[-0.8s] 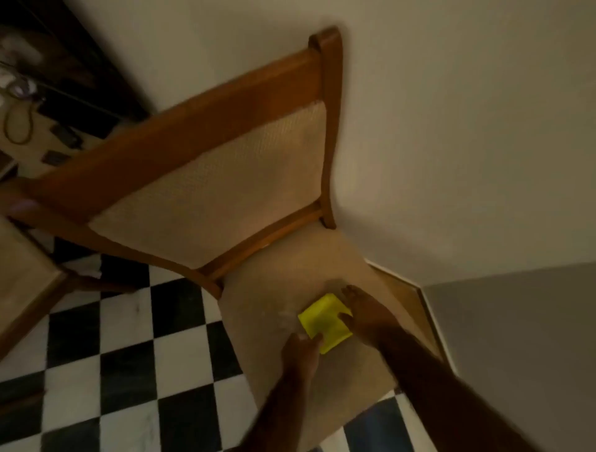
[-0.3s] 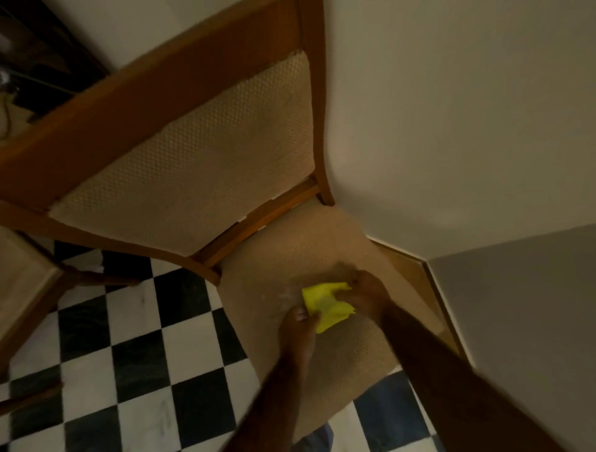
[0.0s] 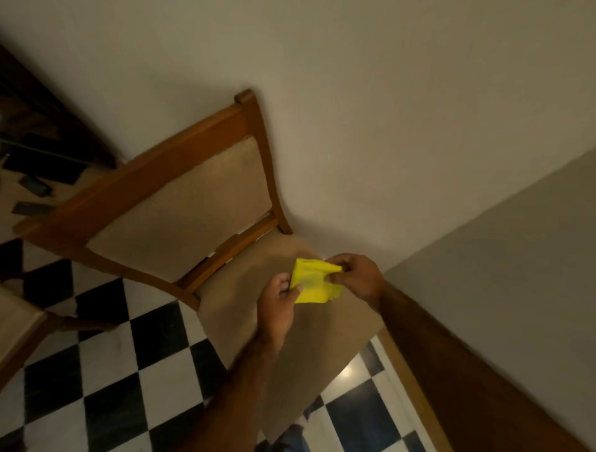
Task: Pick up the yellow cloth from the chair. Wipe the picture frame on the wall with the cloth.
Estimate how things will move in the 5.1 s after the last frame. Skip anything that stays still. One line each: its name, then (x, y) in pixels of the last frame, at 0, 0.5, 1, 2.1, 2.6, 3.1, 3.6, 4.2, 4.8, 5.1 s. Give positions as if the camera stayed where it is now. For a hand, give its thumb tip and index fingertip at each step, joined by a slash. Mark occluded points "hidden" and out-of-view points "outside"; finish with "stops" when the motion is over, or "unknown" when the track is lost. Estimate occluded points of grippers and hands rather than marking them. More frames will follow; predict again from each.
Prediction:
folded yellow cloth: (316, 281) (554, 240) hidden hidden hidden hidden hidden hidden hidden hidden
left hand: (299, 290)/(293, 282) (553, 216)/(533, 210) unknown
right hand: (328, 283)/(327, 269) outside unknown

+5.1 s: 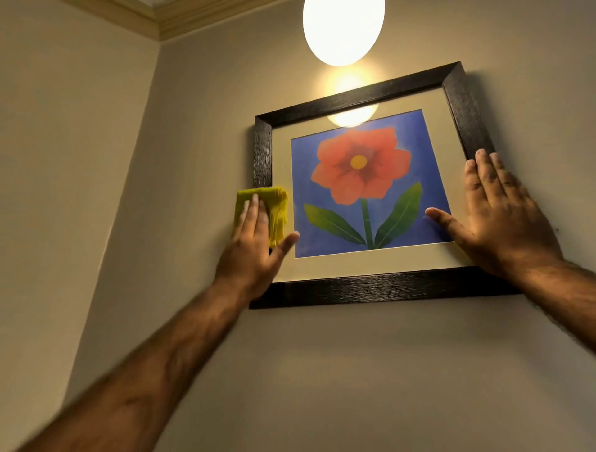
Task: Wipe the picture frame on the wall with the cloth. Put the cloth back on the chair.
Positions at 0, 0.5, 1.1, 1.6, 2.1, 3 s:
folded yellow cloth: (262, 216) (262, 207) (260, 231) (256, 236) (181, 308) outside
left hand: (293, 223)/(260, 194) (296, 223)/(259, 192) (251, 221)/(248, 193) (237, 229)/(229, 221) (155, 301)/(156, 294) unknown
right hand: (435, 210)/(480, 159) (435, 209)/(479, 159) (435, 209)/(479, 159) (429, 205)/(474, 154) (171, 322)/(213, 303) outside

